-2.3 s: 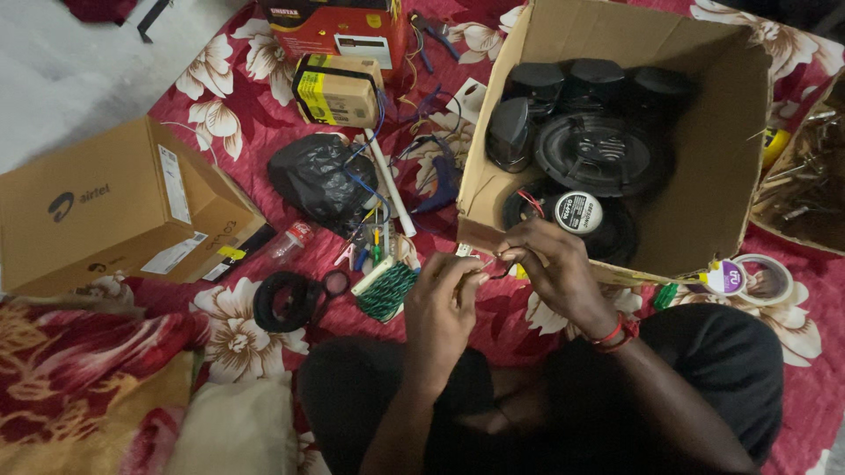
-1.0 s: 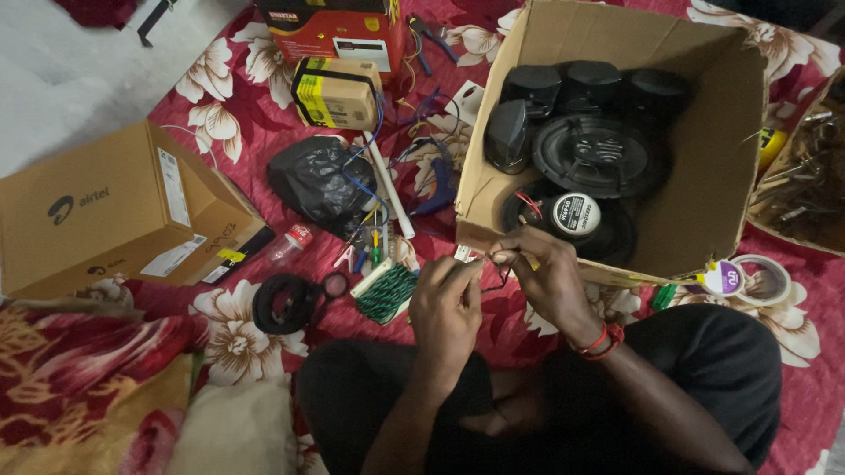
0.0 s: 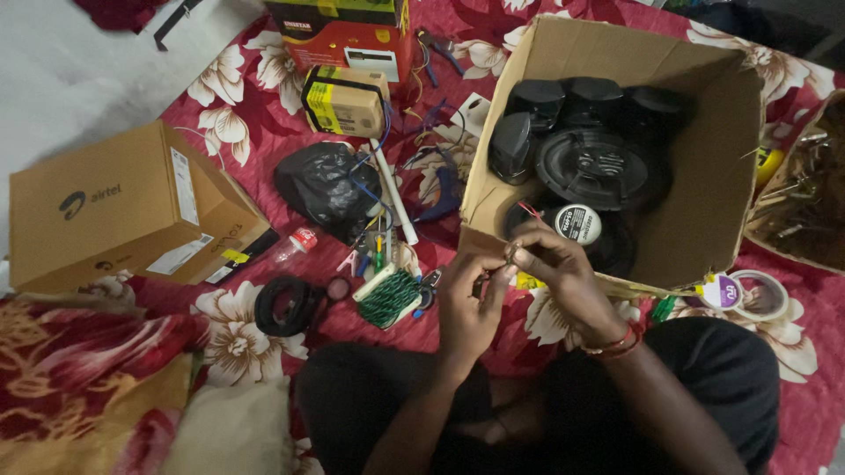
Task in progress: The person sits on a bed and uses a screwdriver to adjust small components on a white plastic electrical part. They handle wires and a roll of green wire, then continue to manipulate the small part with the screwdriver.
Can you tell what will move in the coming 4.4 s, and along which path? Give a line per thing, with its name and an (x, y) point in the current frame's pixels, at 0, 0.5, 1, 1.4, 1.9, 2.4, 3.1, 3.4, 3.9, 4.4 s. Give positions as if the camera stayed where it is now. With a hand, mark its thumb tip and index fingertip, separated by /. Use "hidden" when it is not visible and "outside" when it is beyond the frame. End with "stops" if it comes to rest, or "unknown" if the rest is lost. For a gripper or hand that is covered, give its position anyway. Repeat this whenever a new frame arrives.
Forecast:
yellow-handled screwdriver: hidden (472, 272) (463, 295) (465, 298) (465, 298) (462, 297) (471, 298) (475, 298) (481, 299) (490, 305)
left hand: (509, 266)/(505, 264) (479, 270)/(477, 230) (483, 278)/(489, 266) (487, 280)/(493, 274) (483, 282)/(492, 278) (481, 283)/(491, 270) (485, 279)/(488, 260) (487, 278)/(490, 258) (490, 276)/(502, 264) (492, 281)/(508, 274)

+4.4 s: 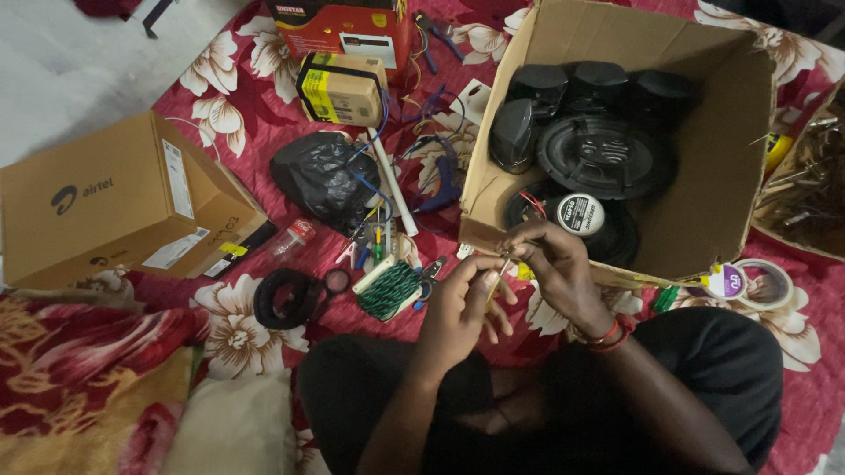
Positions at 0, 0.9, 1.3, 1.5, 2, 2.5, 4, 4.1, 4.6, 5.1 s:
yellow-handled screwdriver: (488, 300) (485, 320) (485, 321) (485, 322) (489, 314) (485, 313) (485, 315) (485, 316) (463, 299) (461, 295)
left hand: (491, 275)/(508, 268) (490, 273)/(512, 269) (490, 275)/(513, 271) (492, 276)/(517, 273) (496, 271)/(508, 271) (487, 269)/(508, 266) (495, 275)/(510, 276) (495, 273)/(506, 275) (492, 287)/(497, 270) (479, 277)/(485, 264)
right hand: (517, 247)/(511, 244) (517, 249)/(516, 246) (518, 250)/(518, 247) (521, 249)/(518, 250) (514, 248)/(513, 246) (515, 243)/(515, 242) (515, 250)/(512, 251) (514, 248)/(512, 252) (517, 244)/(505, 221) (509, 249)/(499, 239)

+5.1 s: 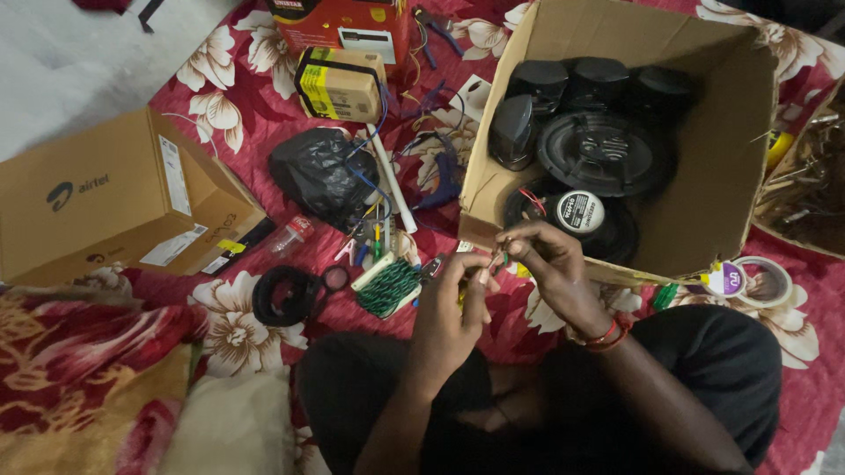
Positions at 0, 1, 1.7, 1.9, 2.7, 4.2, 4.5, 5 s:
yellow-handled screwdriver: (463, 293) (462, 293) (459, 280) (459, 276) (443, 281) hidden hidden hidden
small electrical connector part: (500, 251) (497, 254) (497, 252) (505, 246) (516, 226) hidden hidden hidden
short green and black wire: (499, 264) (498, 271) (501, 280) (505, 260) (491, 250) hidden hidden (442, 227)
left hand: (482, 275)/(488, 261) (479, 278)/(483, 262) (478, 268)/(485, 250) (494, 268)/(472, 246) (477, 288)/(466, 287) (442, 242)/(421, 229) (446, 231)/(442, 223) (445, 246)/(451, 237)
right hand: (512, 247)/(502, 236) (505, 254)/(498, 248) (506, 248)/(497, 242) (514, 246)/(503, 234) (520, 233)/(518, 206) (470, 293)/(476, 280) (467, 327)/(469, 320) (517, 271)/(501, 247)

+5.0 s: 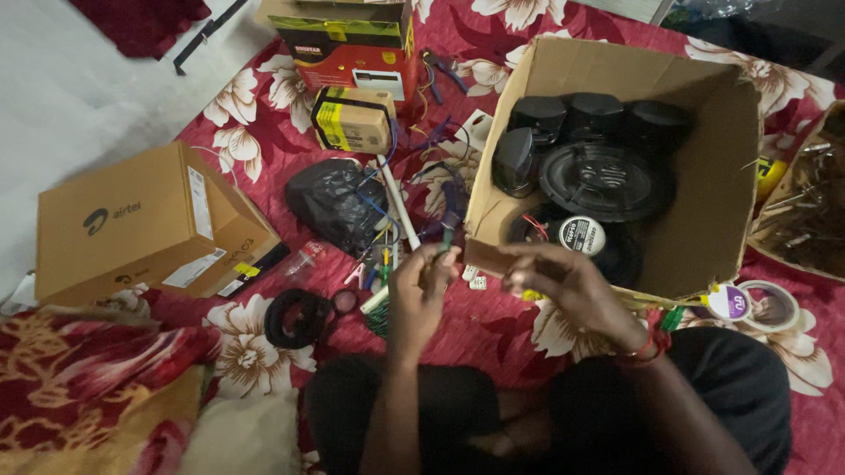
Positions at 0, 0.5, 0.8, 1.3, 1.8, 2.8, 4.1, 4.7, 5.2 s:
small electrical connector part: hidden (526, 261) (520, 260) (521, 260) (517, 259) (515, 262) (516, 260) (511, 267) (505, 271)
short green and black wire: (446, 241) (477, 273) stops
left hand: (449, 260)/(454, 251) (490, 276)/(488, 272) (490, 278)/(484, 274) (491, 279)/(484, 274) (488, 278)/(479, 275) (490, 282)/(478, 275) (487, 282)/(477, 275) (486, 279)/(488, 277) (489, 281)/(487, 279)
right hand: (517, 282)/(502, 260) (537, 258)/(534, 252) (532, 259)/(525, 256) (532, 258)/(527, 254) (530, 260)/(525, 252) (528, 265)/(522, 255) (528, 263)/(521, 252) (521, 266)/(510, 255) (515, 276)/(501, 267)

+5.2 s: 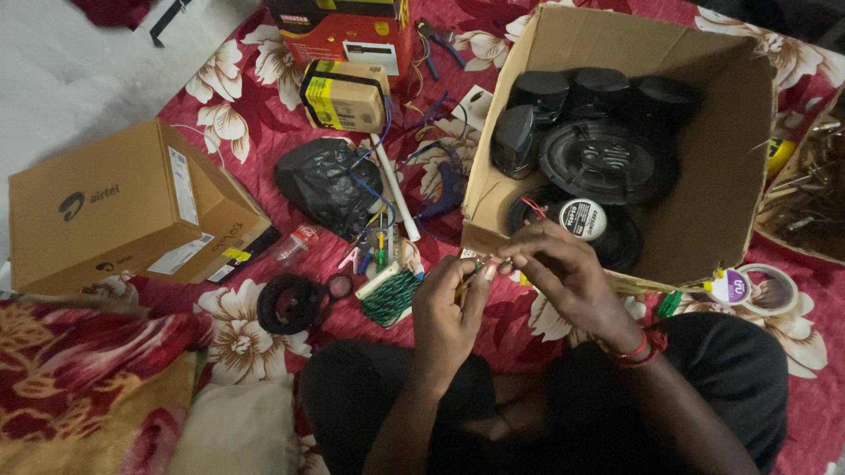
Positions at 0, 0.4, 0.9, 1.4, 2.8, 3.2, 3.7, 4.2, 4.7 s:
right hand: (516, 266)/(501, 256) (514, 272)/(506, 258) (512, 270)/(505, 258) (514, 269)/(509, 257) (526, 250)/(519, 242) (524, 254)/(518, 243) stops

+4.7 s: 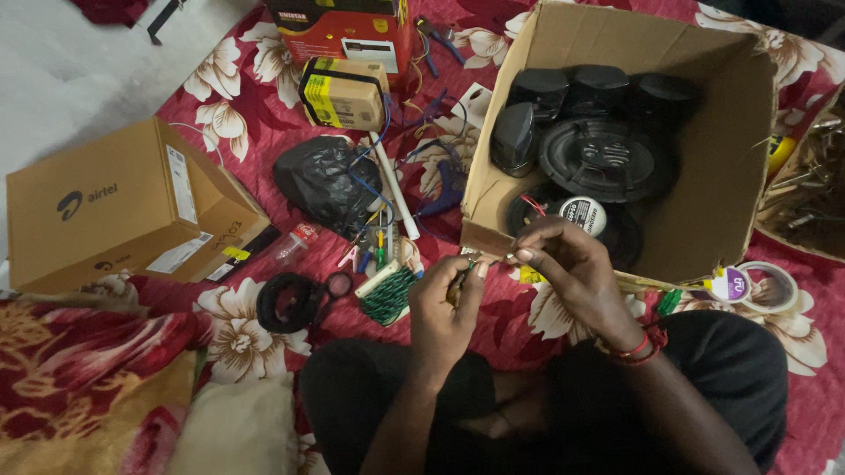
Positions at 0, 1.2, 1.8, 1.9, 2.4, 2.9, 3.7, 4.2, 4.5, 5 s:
short green and black wire: (467, 268) (477, 268) (475, 266) (479, 266) (485, 271) (483, 268) (483, 269) (492, 274) (492, 273) hidden
left hand: (481, 267)/(478, 265) (488, 267)/(488, 261) (489, 266)/(488, 266) (493, 269)/(490, 267) (499, 270)/(490, 269) (501, 268)/(492, 280) (496, 269)/(487, 259) (477, 281)/(461, 252) (497, 294)/(493, 254) (490, 267)/(487, 259)
right hand: (525, 256)/(521, 245) (522, 260)/(516, 248) (513, 262)/(510, 250) (514, 258)/(511, 250) (520, 255)/(515, 248) (511, 257)/(505, 256) (511, 255)/(503, 257) (515, 244)/(507, 249) (513, 246)/(505, 248) (507, 254)/(496, 256)

